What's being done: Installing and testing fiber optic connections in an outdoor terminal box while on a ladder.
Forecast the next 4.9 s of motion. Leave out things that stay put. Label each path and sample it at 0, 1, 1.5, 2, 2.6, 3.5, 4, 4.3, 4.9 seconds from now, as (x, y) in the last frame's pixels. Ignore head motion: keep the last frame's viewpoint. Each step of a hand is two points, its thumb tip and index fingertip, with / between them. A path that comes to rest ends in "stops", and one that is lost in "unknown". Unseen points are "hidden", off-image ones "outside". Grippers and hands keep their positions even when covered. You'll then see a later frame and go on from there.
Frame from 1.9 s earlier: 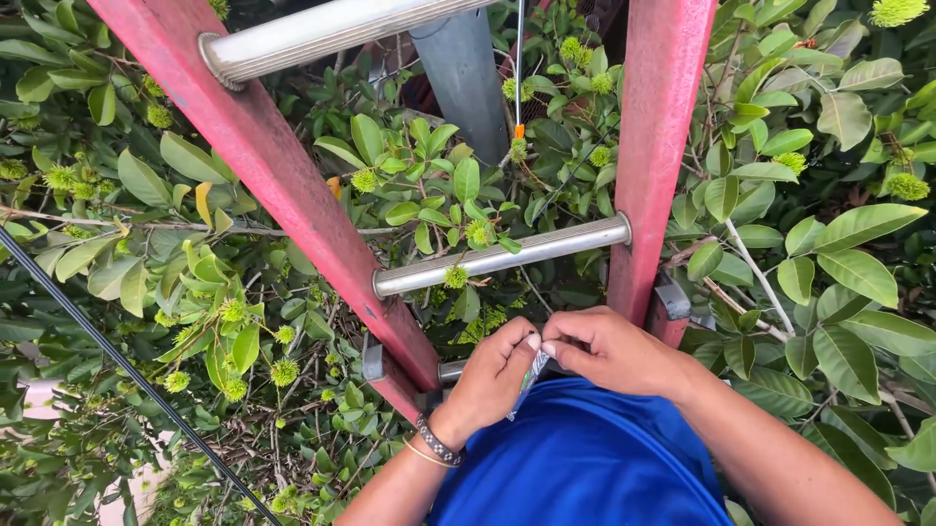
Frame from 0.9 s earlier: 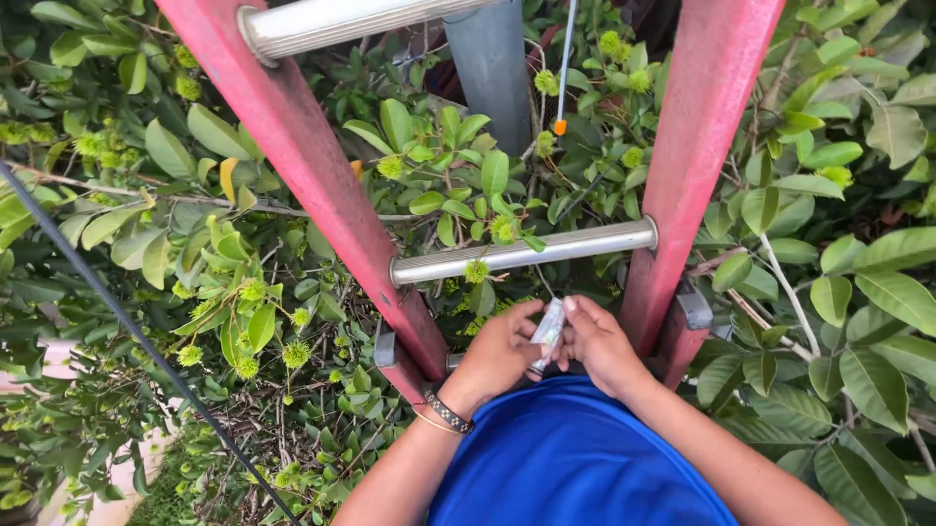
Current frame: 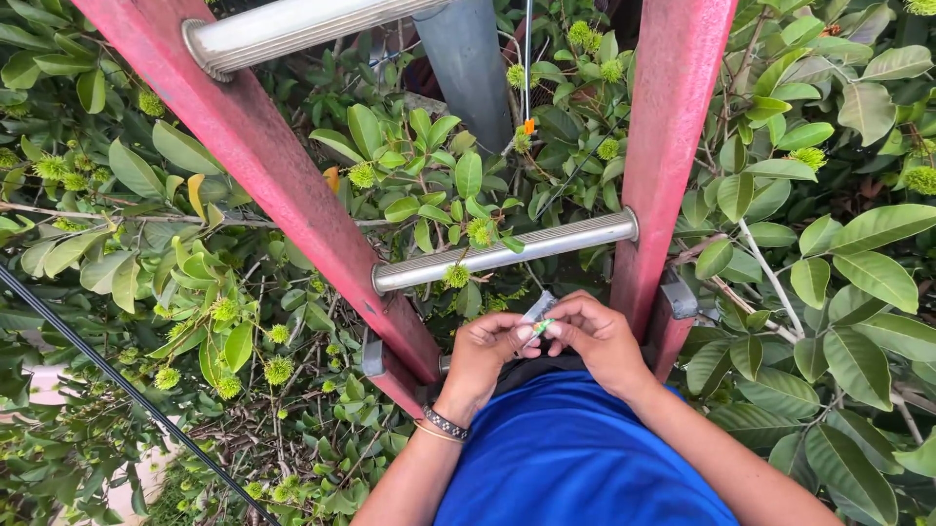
small clear plastic packet: (537, 310) (542, 351) (536, 340) (514, 332) (521, 324) (548, 345) (563, 380) hidden hidden
green fiber optic connector: (540, 329) (570, 351) (554, 348) (554, 374) (552, 321) (580, 348) (586, 381) (576, 366) (552, 332)
left hand: (524, 329)/(530, 326) (513, 355)/(521, 352) (515, 353)/(522, 349) (492, 341)/(501, 338) (500, 340)/(509, 334) (526, 368)/(522, 346) (524, 372)/(541, 366) (522, 359)/(544, 354) (566, 355)/(552, 324)
right hand: (555, 327)/(548, 316) (580, 382)/(570, 380) (562, 380)/(557, 380) (566, 384)/(557, 374) (547, 326)/(542, 317) (565, 353)/(562, 336) (578, 389)/(574, 376) (563, 385)/(563, 381) (569, 325)/(542, 301)

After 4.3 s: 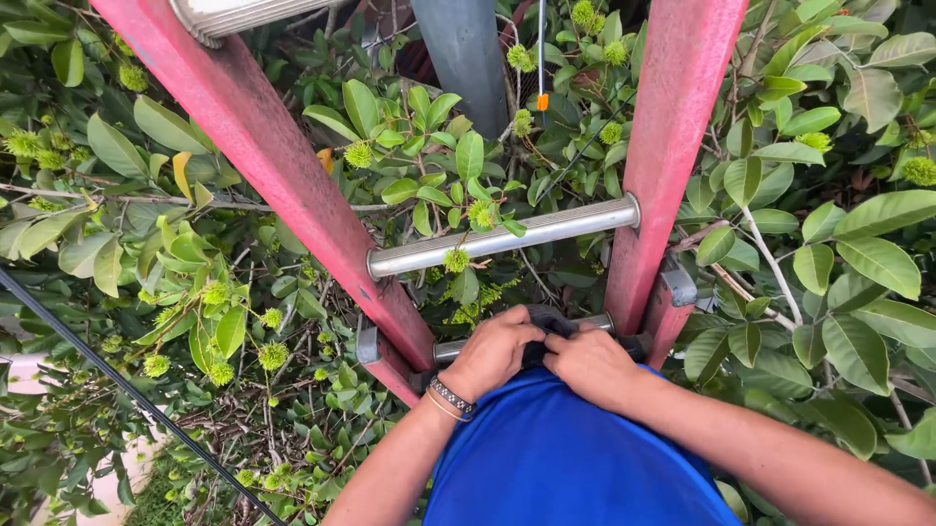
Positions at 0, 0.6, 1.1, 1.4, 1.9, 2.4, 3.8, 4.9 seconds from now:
green fiber optic connector: (573, 350) (552, 314) (545, 292) (526, 293) (504, 275) (400, 221) outside outside
thin gray fiber cable with orange tip: (541, 51) (541, 51) (541, 51) (541, 51) (541, 51) (541, 51) outside outside
left hand: (519, 343)/(541, 339) (565, 338)/(551, 306) (533, 311)/(541, 294) (528, 296)/(533, 285) (502, 281)/(494, 273) (410, 233)/(405, 212) outside outside
right hand: (560, 370)/(559, 366) (569, 307)/(542, 283) (562, 299)/(544, 275) (542, 288)/(513, 258) (529, 313)/(529, 268) (601, 134)/(525, 107) outside outside

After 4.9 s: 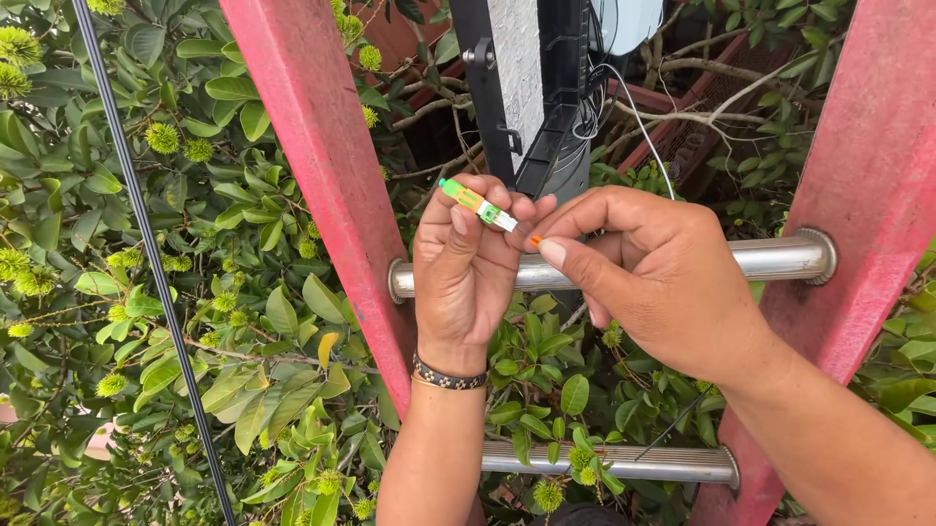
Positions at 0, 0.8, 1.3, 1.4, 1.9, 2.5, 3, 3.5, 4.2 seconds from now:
left hand: (459, 210)/(484, 189) (470, 215)/(490, 189) (482, 217)/(500, 193) stops
right hand: (555, 247)/(551, 245) (549, 239)/(549, 242) (546, 237)/(547, 239) (546, 237)/(546, 238) (542, 236)/(542, 236) (542, 240)/(541, 238) (542, 238)/(540, 235) stops

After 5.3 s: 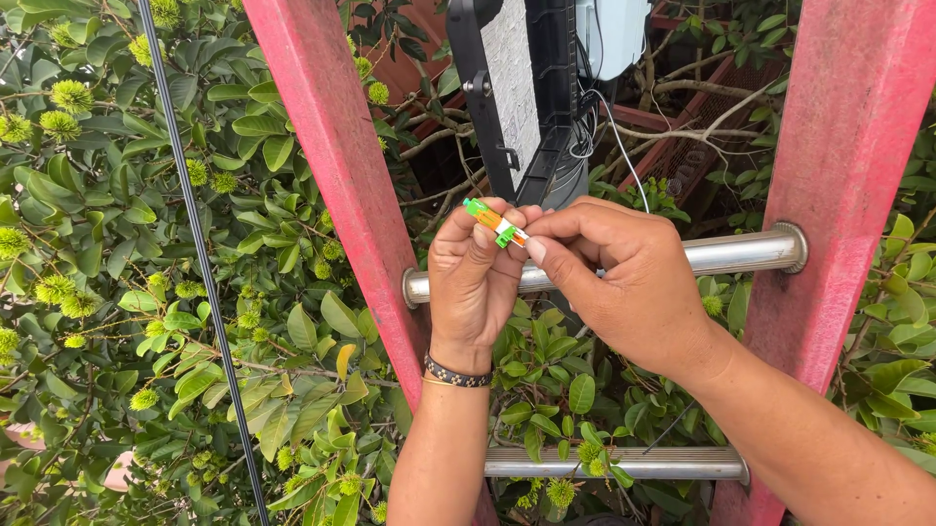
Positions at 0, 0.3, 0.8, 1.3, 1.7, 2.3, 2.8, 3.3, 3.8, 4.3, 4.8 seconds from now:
green fiber optic connector: (493, 221) (495, 228) (516, 235) (600, 248) (597, 247) (711, 303) (556, 301) (724, 507) stops
thin gray fiber cable with orange tip: (624, 155) (643, 159) (648, 154) (693, 116) (701, 132) (734, 160) (687, 236) (731, 301) stops
left hand: (484, 230)/(499, 207) (488, 231)/(502, 207) (547, 243)/(539, 223) (598, 257)/(586, 245) (593, 244)/(578, 237) (615, 288)/(629, 261) (533, 272)/(517, 258) (578, 296)/(537, 254) (485, 234)/(470, 265) (490, 237)/(478, 267) (505, 350)/(495, 379)
right hand: (537, 249)/(531, 240) (535, 249)/(537, 241) (569, 250)/(555, 244) (576, 275)/(600, 232) (656, 269)/(661, 242) (664, 286)/(678, 280) (749, 384)/(772, 389) (682, 237)/(687, 231) (621, 242)/(667, 268) (627, 228)/(665, 261) (618, 344)/(663, 367)

